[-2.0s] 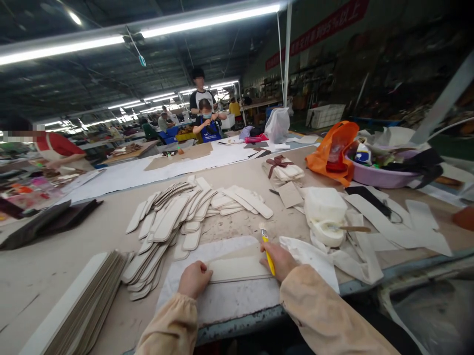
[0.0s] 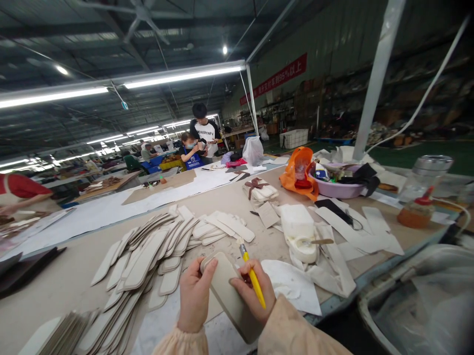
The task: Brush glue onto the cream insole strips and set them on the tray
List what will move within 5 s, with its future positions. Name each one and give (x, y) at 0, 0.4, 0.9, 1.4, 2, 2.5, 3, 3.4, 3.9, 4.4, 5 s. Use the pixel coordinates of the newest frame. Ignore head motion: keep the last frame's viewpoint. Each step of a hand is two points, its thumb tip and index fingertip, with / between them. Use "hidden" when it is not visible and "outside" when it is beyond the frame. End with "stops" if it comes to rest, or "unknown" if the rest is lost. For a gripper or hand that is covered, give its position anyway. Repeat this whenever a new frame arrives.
yellow-handled glue brush: (253, 278) (254, 276) (254, 277) (253, 274) (249, 277) (247, 278) (248, 280) (244, 284) (239, 279) (250, 268) (239, 273)
cream strip with beige backing: (233, 296) (234, 292) (234, 294) (201, 278) (202, 282) (195, 283) (205, 282) (205, 287) (227, 317) (221, 314) (142, 257)
left hand: (215, 261)/(215, 264) (216, 260)/(215, 265) (220, 262)/(220, 259) (172, 259)/(176, 251) (167, 263)/(171, 254) (159, 269)/(165, 259) (174, 268)/(173, 261) (191, 284)/(191, 274) (220, 324)/(227, 307) (197, 330)/(203, 329) (146, 243)/(141, 245)
right hand: (233, 281)/(244, 276) (235, 279)/(245, 275) (233, 278)/(245, 274) (235, 284)/(245, 277) (233, 285)/(242, 278) (231, 291)/(240, 281) (232, 285)/(242, 285) (230, 291)/(238, 292) (222, 289)/(236, 279) (236, 267)/(246, 266) (230, 268)/(234, 273)

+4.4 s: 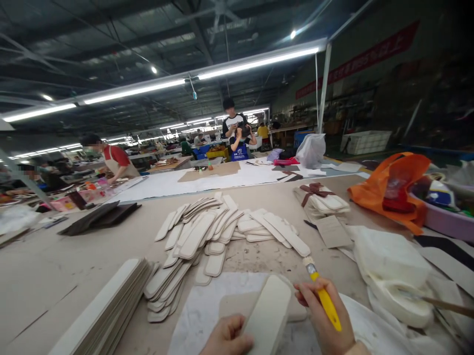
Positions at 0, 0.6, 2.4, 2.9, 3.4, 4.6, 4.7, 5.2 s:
yellow-handled glue brush: (324, 296) (306, 294) (466, 308) (473, 316) hidden (262, 297) (273, 296) (317, 296)
cream strip with beige backing: (265, 323) (193, 232) stops
left hand: (250, 336)/(252, 335) (201, 221)/(197, 222) unknown
right hand: (304, 286)/(314, 290) (294, 284)/(295, 290) (451, 291)/(436, 300) (464, 320)/(440, 299) unknown

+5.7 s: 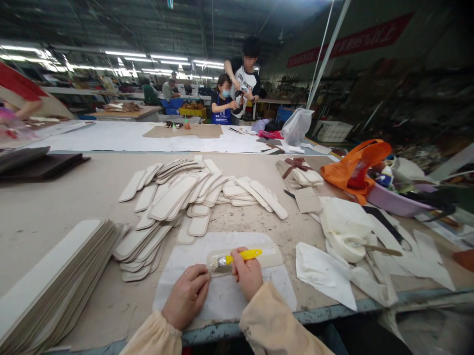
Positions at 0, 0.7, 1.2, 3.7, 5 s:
yellow-handled glue brush: (238, 257) (282, 257) (299, 252) (343, 236) (360, 235)
cream insole strip: hidden hidden hidden (288, 196) (279, 190)
left hand: (207, 280)/(213, 280) (209, 281)/(212, 279) (209, 281)/(213, 279) (240, 224)/(236, 221) (289, 201)/(283, 197)
right hand: (235, 250)/(233, 259) (279, 250)/(276, 258) (292, 247)/(289, 251) (350, 229)/(330, 228) (356, 227)/(343, 222)

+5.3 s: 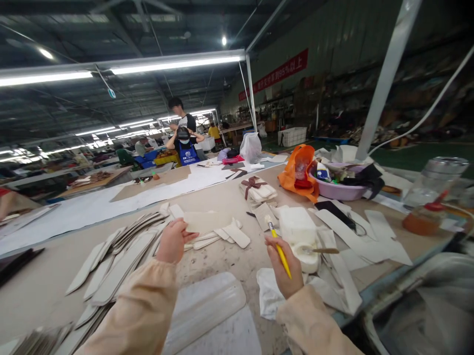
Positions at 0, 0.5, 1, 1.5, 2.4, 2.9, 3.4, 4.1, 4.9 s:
yellow-handled glue brush: (280, 250) (256, 264) (234, 280) (234, 279) (210, 316) (228, 309) (234, 307) (236, 302) (230, 296)
beige rounded backing strip: (204, 316) (204, 316) (204, 316) (204, 316) (204, 316) (204, 316) (204, 316) (192, 322) (183, 328)
cream insole strip: (205, 221) (195, 307) (185, 322) (187, 320) (186, 322) (189, 320) (190, 320) (192, 318) (185, 324)
left hand: (191, 222)/(196, 218) (162, 325)/(169, 314) (163, 339)/(156, 335) (164, 339)/(158, 334) (170, 334)/(162, 333) (169, 333)/(162, 332) (168, 333)/(162, 331) (167, 334)/(163, 330) (168, 317)/(169, 311)
right hand: (270, 250)/(268, 242) (241, 269)/(248, 259) (228, 286)/(227, 278) (230, 287)/(227, 280) (204, 336)/(202, 319) (223, 320)/(221, 312) (230, 315)/(228, 308) (230, 317)/(231, 303) (220, 313)/(221, 300)

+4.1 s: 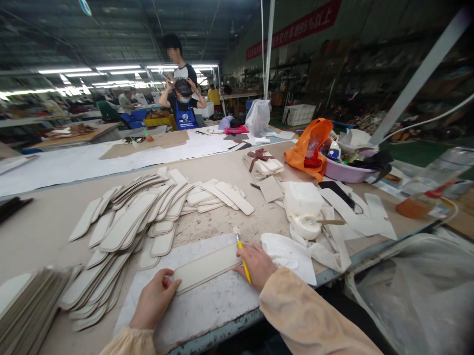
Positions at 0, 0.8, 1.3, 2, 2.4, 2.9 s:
yellow-handled glue brush: (243, 257) (242, 252) (251, 248) (251, 250) (249, 252) (247, 251)
beige rounded backing strip: (209, 269) (212, 280) (230, 298) (196, 279) (189, 278) (180, 269)
cream insole strip: (208, 266) (211, 265) (225, 262) (208, 251) (205, 253) (205, 249)
left hand: (179, 277)/(175, 275) (187, 264)/(185, 259) (203, 229)/(204, 223) (173, 218)/(183, 212) (168, 222)/(177, 215) (195, 239)/(195, 233)
right hand: (237, 268)/(238, 258) (232, 264)/(234, 254) (233, 253)/(244, 249) (237, 256)/(246, 249) (234, 255)/(242, 251) (233, 254)/(241, 252)

